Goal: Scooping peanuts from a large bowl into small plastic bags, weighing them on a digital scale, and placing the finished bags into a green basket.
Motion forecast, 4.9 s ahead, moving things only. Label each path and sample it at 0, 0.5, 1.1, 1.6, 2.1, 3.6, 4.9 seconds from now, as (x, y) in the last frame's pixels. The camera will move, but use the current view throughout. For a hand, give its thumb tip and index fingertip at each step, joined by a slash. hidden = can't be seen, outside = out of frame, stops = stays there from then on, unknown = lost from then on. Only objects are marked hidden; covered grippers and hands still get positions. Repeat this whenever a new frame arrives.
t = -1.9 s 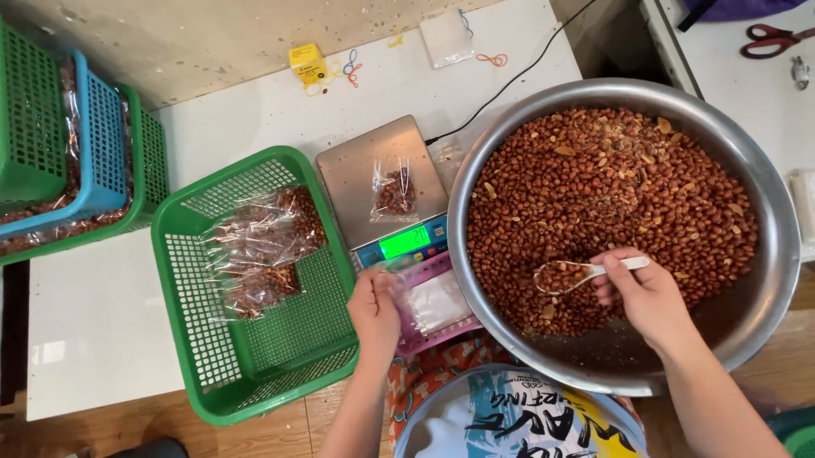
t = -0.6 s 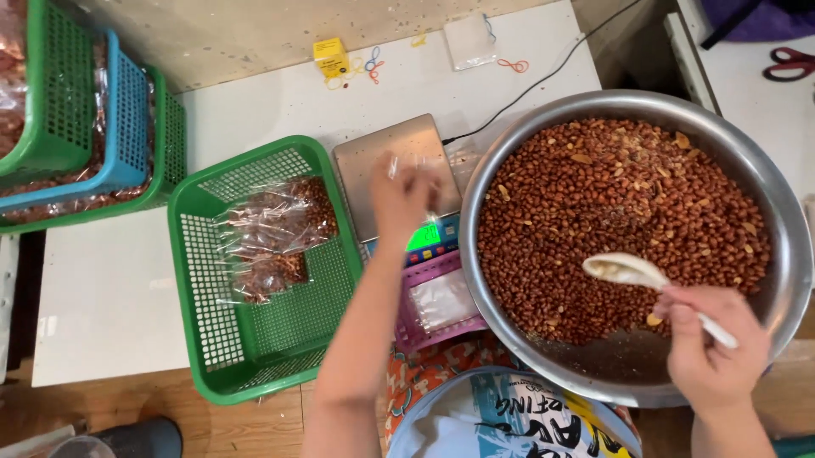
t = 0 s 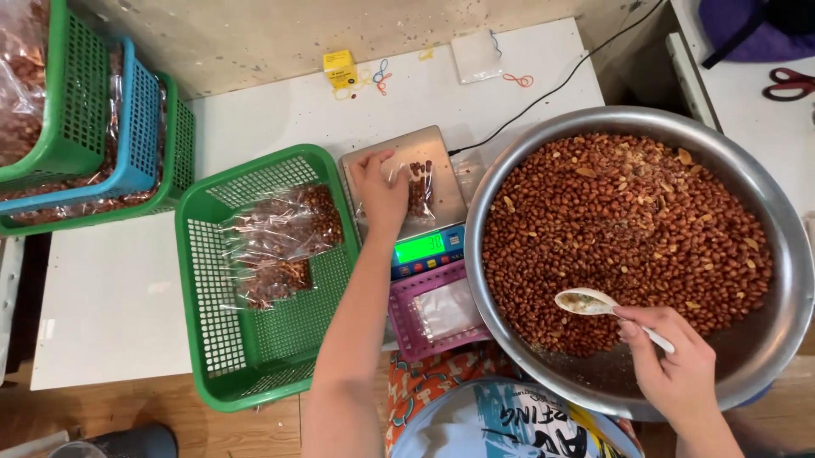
white plastic spoon: (605, 307) (608, 310) (614, 311) (615, 311) (617, 311) (611, 348) (629, 338)
small clear peanut bag: (414, 197) (414, 197) (390, 205) (391, 210) (382, 206) (391, 211) (381, 218)
small clear peanut bag: (420, 188) (420, 188) (420, 188) (420, 188) (420, 188) (581, 324) (391, 198)
left hand: (406, 168)/(395, 150) (406, 166)/(437, 145) (389, 151)/(405, 144) (390, 164)/(426, 153) (394, 170)/(399, 170) (596, 310)/(607, 301) (385, 180)/(395, 191)
right hand: (630, 324)/(619, 314) (632, 328)/(620, 316) (638, 328)/(626, 318) (638, 328)/(627, 318) (638, 327)/(628, 317) (611, 345)/(602, 308) (642, 334)/(647, 293)

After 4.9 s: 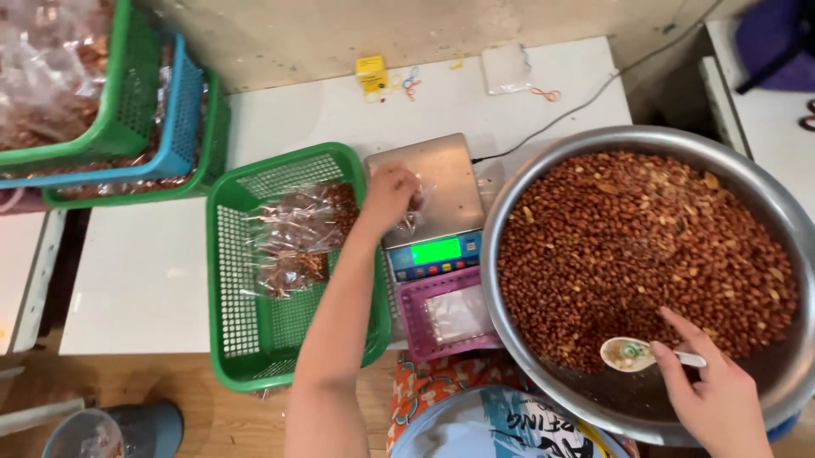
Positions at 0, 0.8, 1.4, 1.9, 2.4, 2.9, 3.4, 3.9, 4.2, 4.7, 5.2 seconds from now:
white plastic spoon: (644, 355) (613, 332) (611, 324) (611, 337) (600, 311) (622, 320) (625, 320) (665, 309) (623, 322) (602, 311) (592, 314)
small clear peanut bag: (404, 216) (322, 267) (321, 268) (325, 267) (325, 267) (325, 267) (325, 267) (325, 267) (325, 267) hidden hidden
small clear peanut bag: (415, 197) (414, 214) (414, 214) (414, 214) (414, 214) (414, 214) (414, 214) (414, 214) (378, 196) (328, 232) (335, 248)
small clear peanut bag: hidden hidden hidden hidden hidden (493, 296) (584, 334) (450, 216) (424, 206) stops
left hand: (411, 179)/(419, 191) (312, 257)/(302, 245) (322, 261)/(296, 253) (460, 321)/(462, 295) (436, 315)/(451, 305) (489, 292)/(489, 296) (577, 327)/(589, 312) (457, 197)/(461, 212) (432, 178)/(409, 159) (315, 225)/(319, 219) (346, 261)/(312, 249)
right hand: (658, 352)/(666, 311) (619, 320)/(627, 286) (631, 328)/(628, 319) (611, 318)/(625, 339) (621, 298)/(606, 306) (654, 316)/(634, 317) (645, 332)/(626, 327) (699, 335)/(690, 326) (650, 340)/(642, 329) (621, 314)/(620, 308) (613, 319)/(612, 312)

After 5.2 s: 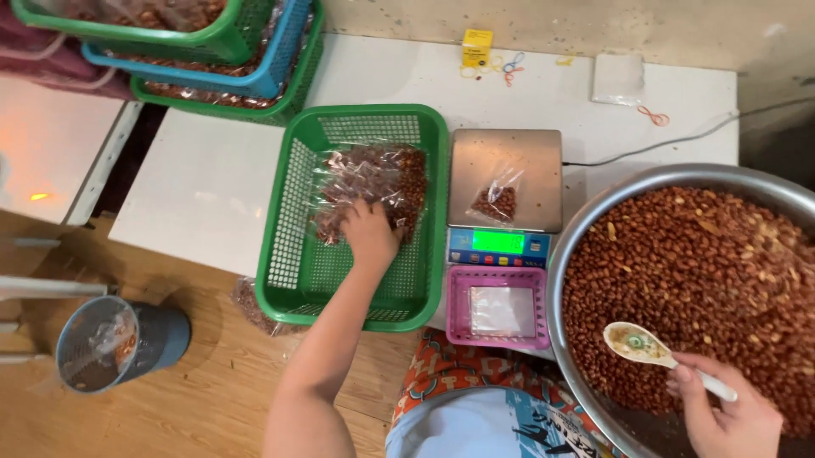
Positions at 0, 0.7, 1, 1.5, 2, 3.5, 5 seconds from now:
white plastic spoon: (658, 352) (651, 350) (664, 348) (725, 368) (733, 365) (732, 370) (644, 358)
small clear peanut bag: (399, 214) (415, 223) (415, 223) (415, 223) (415, 223) hidden hidden
small clear peanut bag: (497, 198) (497, 198) (497, 198) (497, 198) (497, 198) (623, 317) (558, 191)
small clear peanut bag: hidden hidden (498, 291) (608, 337) (669, 355) (541, 210) (560, 223)
left hand: (404, 229)/(375, 208) (511, 301)/(506, 298) (482, 294)/(494, 292) (604, 327)/(600, 324) (670, 359)/(680, 341) (629, 346)/(647, 292) (571, 240)/(550, 198)
right hand: (683, 364)/(682, 356) (662, 338)/(648, 340) (696, 349)/(675, 348) (773, 384)/(745, 371) (733, 410)/(739, 395) (768, 398)/(757, 382) (672, 367)/(660, 361)

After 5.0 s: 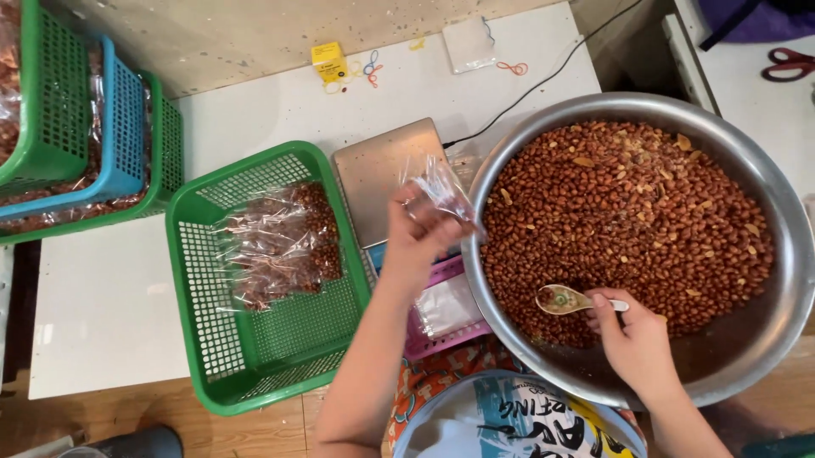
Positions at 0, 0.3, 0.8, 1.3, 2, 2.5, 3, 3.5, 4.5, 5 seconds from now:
white plastic spoon: (576, 302) (604, 302) (642, 280) (631, 297) (622, 258) (615, 264) (594, 306) (569, 285) (613, 282) (614, 283)
small clear peanut bag: (430, 184) (418, 192) (418, 192) (402, 189) (318, 259) (309, 277) (315, 264) (315, 264) hidden hidden
small clear peanut bag: (439, 216) (478, 259) (567, 300) (425, 183) (416, 202) stops
small clear peanut bag: hidden hidden hidden hidden hidden hidden hidden hidden (512, 301) (554, 301)
left hand: (457, 228)/(425, 194) (493, 281)/(472, 215) (571, 335)/(570, 283) (416, 170)/(410, 160) (317, 276)/(310, 263) (311, 298)/(280, 303) (359, 292)/(357, 279) (436, 306)/(440, 288) (498, 293)/(492, 300) (560, 303)/(563, 283)
right hand: (599, 302)/(589, 297) (631, 305)/(618, 299) (672, 325)/(663, 312) (666, 321)/(656, 305) (651, 282)/(644, 255) (636, 277)/(632, 257) (597, 295)/(611, 295) (587, 274)/(569, 278) (664, 278)/(634, 275) (634, 326)/(628, 316)

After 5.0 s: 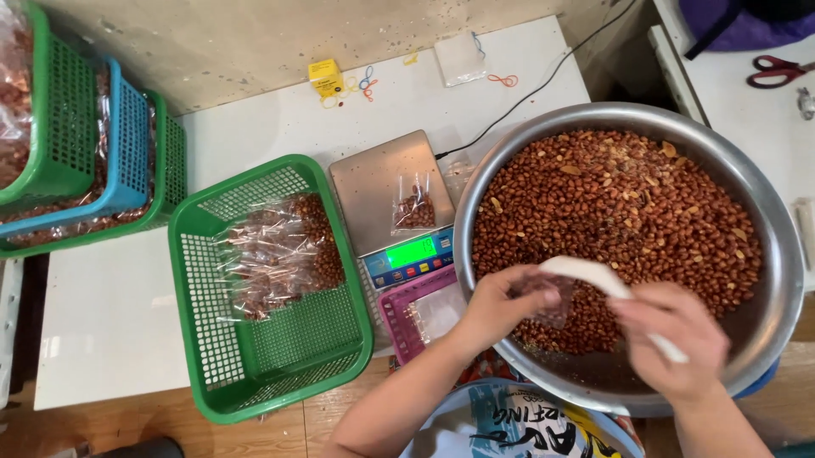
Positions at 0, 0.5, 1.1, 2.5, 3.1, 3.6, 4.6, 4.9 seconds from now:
white plastic spoon: (605, 279) (599, 292) (598, 277) (568, 309) (564, 283) (606, 286) (613, 288) (578, 304)
small clear peanut bag: (414, 207) (358, 206) (277, 204) (259, 334) stops
small clear peanut bag: (548, 298) (419, 195) (410, 212) (410, 212) (410, 212) (410, 212) (410, 212) (363, 164)
small clear peanut bag: hidden hidden hidden hidden (411, 285) (512, 298) (406, 201) (409, 215)
left hand: (552, 298)/(556, 280) (415, 177)/(402, 171) (283, 198)/(286, 196) (437, 311)/(429, 289) (398, 301)/(410, 304) (497, 301)/(494, 300) (406, 194)/(401, 206) (357, 177)/(344, 155)
right hand: (626, 321)/(619, 310) (626, 302)/(618, 297) (608, 274)/(615, 272) (571, 288)/(583, 304) (581, 273)/(569, 276) (643, 283)/(625, 279) (643, 311)/(636, 301) (601, 319)/(592, 306)

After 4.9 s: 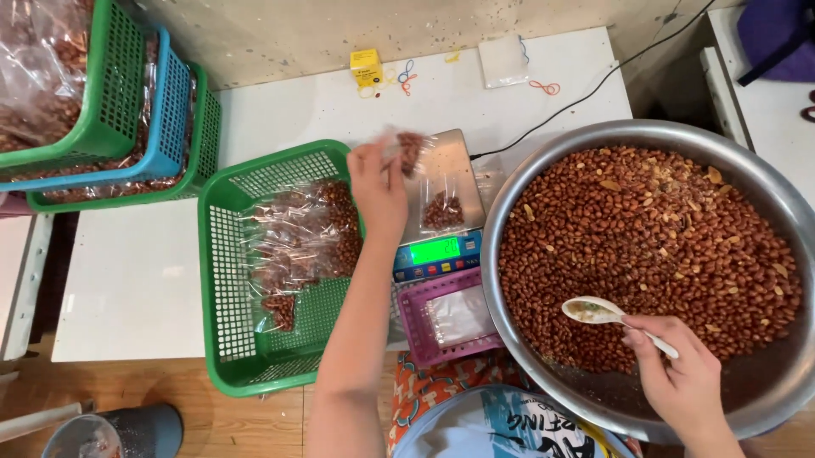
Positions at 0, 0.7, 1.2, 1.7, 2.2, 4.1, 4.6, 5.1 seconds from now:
white plastic spoon: (613, 317) (603, 346) (615, 351) (618, 361) (618, 353) (644, 311) (628, 289) (619, 278)
small clear peanut bag: (406, 151) (565, 317) (578, 338) (573, 349) (422, 203) hidden (266, 235) (262, 333)
left hand: (399, 164)/(389, 140) (580, 314)/(580, 269) (590, 312)/(602, 314) (595, 315)/(604, 330) (427, 182)/(437, 183) (422, 182)/(433, 185) (269, 224)/(266, 217) (276, 340)/(260, 344)
right hand: (636, 335)/(628, 321) (603, 342)/(588, 315) (611, 347)/(598, 312) (619, 350)/(609, 307) (629, 348)/(624, 316) (667, 337)/(665, 325) unknown

